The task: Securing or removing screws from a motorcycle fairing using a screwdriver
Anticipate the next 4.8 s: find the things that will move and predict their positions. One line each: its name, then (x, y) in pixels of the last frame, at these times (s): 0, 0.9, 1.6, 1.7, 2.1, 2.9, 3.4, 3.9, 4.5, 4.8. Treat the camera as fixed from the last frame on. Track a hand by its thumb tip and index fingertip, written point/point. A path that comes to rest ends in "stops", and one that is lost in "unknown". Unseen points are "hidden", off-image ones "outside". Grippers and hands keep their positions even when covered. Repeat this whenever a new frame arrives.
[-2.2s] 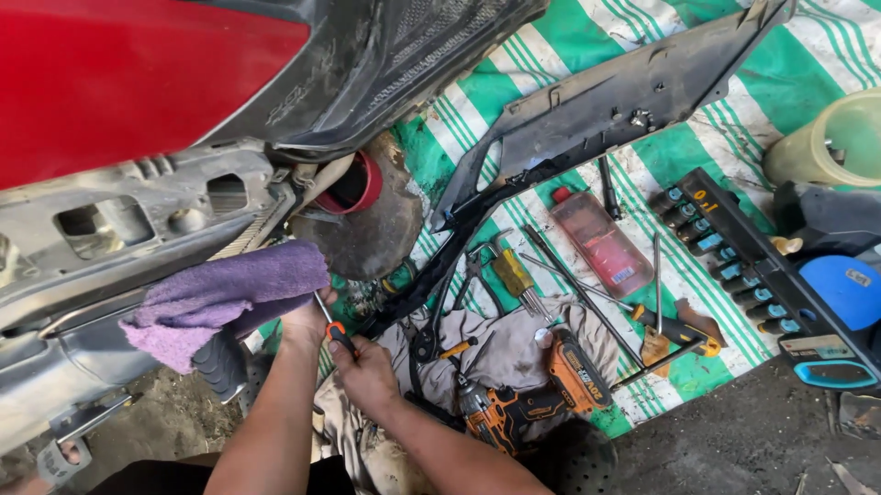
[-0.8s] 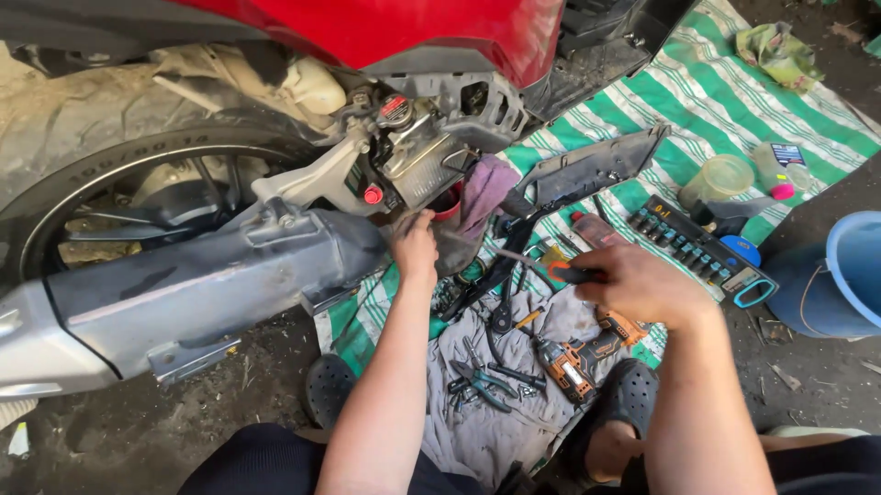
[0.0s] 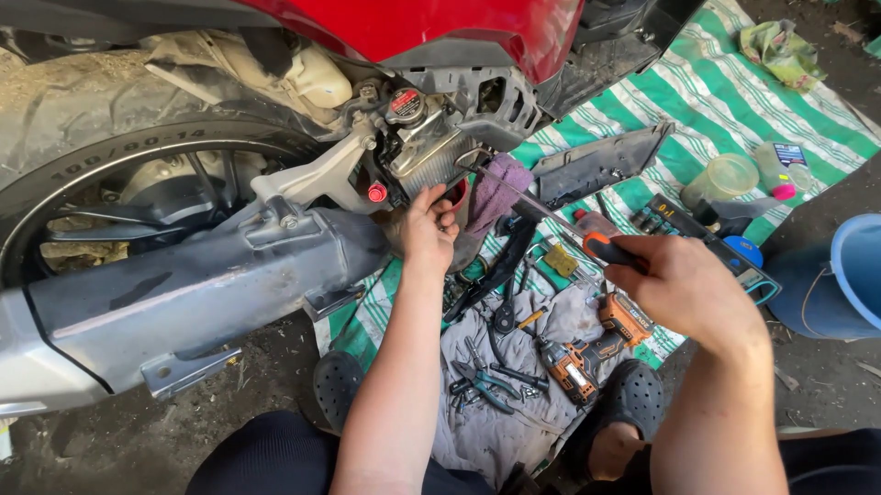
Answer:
orange and black screwdriver: (591, 242) (603, 227) (567, 216) (548, 216) (521, 198) (523, 190) (532, 205) (593, 221) (582, 214) (568, 207)
left hand: (421, 190)/(440, 185) (432, 175)/(442, 171) (430, 98)/(428, 83) (432, 98)/(426, 89) (443, 161)/(438, 166) (500, 177)/(472, 150) (493, 183)/(494, 137) (489, 172)/(495, 134) (494, 164)/(493, 128) (493, 160)/(492, 129)
right hand: (620, 278)/(608, 257) (628, 259)/(621, 242) (586, 251)/(578, 232) (562, 251)/(558, 229) (527, 229)/(534, 216) (528, 220)/(543, 200) (543, 239)/(556, 220) (616, 255)/(622, 235) (604, 252)/(606, 212) (585, 244)/(586, 202)

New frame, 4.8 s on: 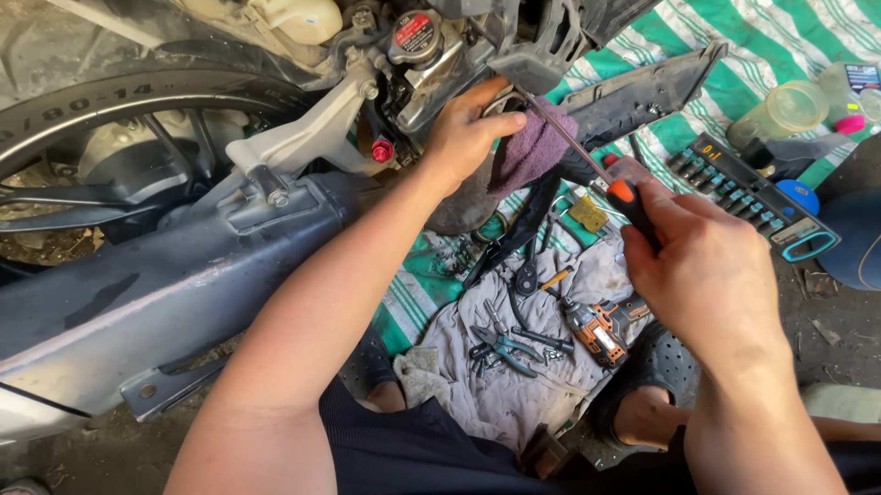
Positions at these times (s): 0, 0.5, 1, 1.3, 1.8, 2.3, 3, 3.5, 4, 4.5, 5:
orange and black screwdriver: (618, 190) (591, 150) (580, 143) (579, 145) (591, 143) (585, 142) (580, 147) (576, 145) stops
left hand: (516, 122)/(513, 79) (518, 121)/(518, 72) (518, 123)/(514, 68) (519, 122)/(516, 66) (522, 124)/(516, 70) (522, 124)/(518, 68) (521, 124)/(518, 66) (474, 85)/(513, 73) (498, 78)/(504, 77) stops
right hand: (639, 238)/(642, 184) (613, 194)/(614, 154) (599, 181)/(601, 150) (597, 183)/(597, 156) (612, 182)/(607, 153) (606, 182)/(600, 153) (600, 175)/(588, 166) (608, 158)/(595, 154) (607, 220)/(629, 184) (612, 221)/(628, 184) (639, 192)/(621, 171)

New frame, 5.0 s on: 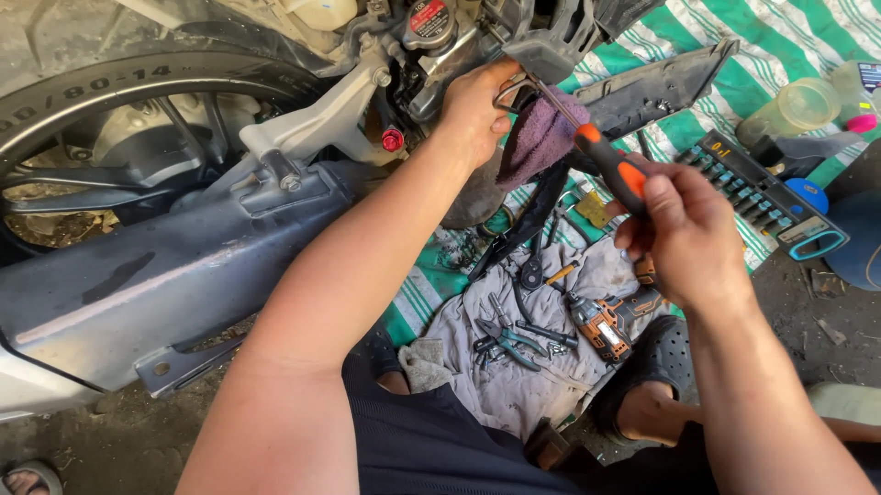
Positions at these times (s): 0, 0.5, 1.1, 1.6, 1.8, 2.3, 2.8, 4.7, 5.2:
orange and black screwdriver: (586, 135) (586, 134) (585, 137) (588, 137) (588, 134) (587, 134) (575, 140) (544, 168) (537, 169)
left hand: (508, 62)/(518, 65) (508, 61)/(517, 64) (514, 63)/(523, 67) (514, 63)/(522, 68) (513, 63)/(523, 68) (512, 66)/(522, 69) (506, 72)/(500, 83) (421, 105)/(387, 79) (422, 102)/(389, 93)
right hand: (654, 182)/(636, 161) (670, 163)/(633, 157) (622, 209)/(642, 167) (617, 209)/(651, 156) (663, 167)/(636, 165) (667, 163)/(628, 163) (654, 163)/(620, 165) (572, 243)/(600, 184) (585, 222)/(572, 204)

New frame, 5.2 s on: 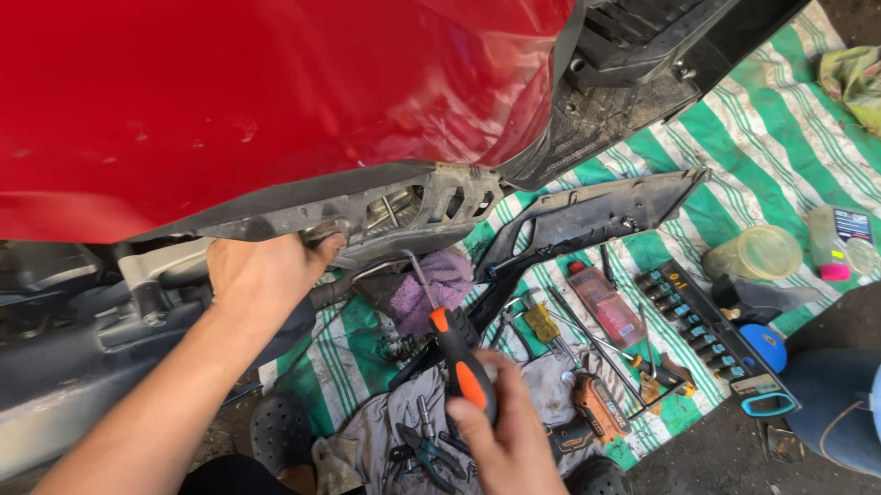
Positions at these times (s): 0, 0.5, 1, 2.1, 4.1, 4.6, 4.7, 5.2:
orange and black screwdriver: (440, 320) (461, 314) (452, 305) (449, 302) (426, 312) stops
left hand: (327, 239)/(294, 228) (344, 231)/(290, 252) (343, 232)/(287, 235) (337, 232)/(297, 243) (321, 366)/(284, 330) (314, 421)/(306, 394) (317, 453)/(315, 427) (299, 481)/(324, 479)
right hand: (471, 396)/(475, 362) (517, 348)/(489, 360) (497, 345)/(482, 348) (483, 355)/(484, 345) unknown

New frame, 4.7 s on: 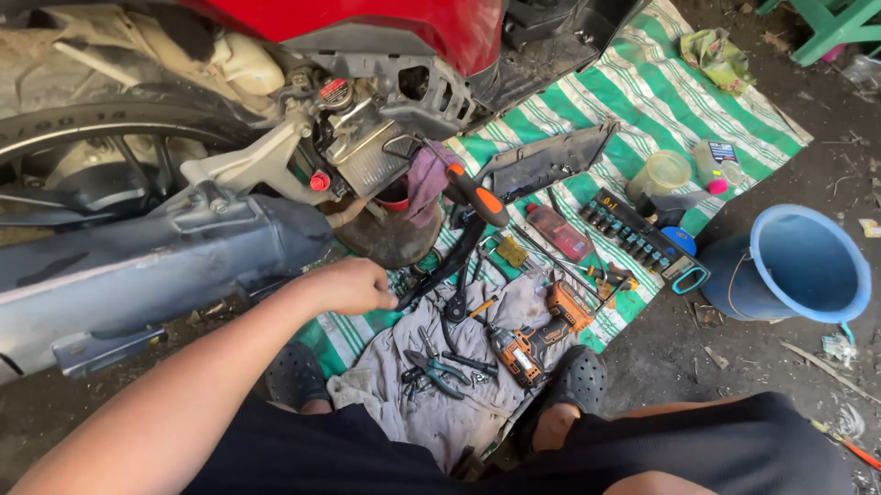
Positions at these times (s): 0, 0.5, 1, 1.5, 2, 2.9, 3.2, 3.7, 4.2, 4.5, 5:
orange and black screwdriver: (456, 172) (456, 172) (456, 172) (456, 172) (472, 166) (615, 222) (589, 253) (571, 278) (556, 304) (558, 290) (585, 283)
left hand: (393, 296)/(381, 294) (387, 308)/(402, 313) (428, 283)/(447, 275) (379, 167)/(327, 136) (374, 156)/(331, 133) (361, 161)/(327, 135) (363, 159)/(320, 140) (365, 221)/(355, 207) (353, 253)/(350, 230) (353, 265)/(347, 243) (387, 279)/(387, 257)

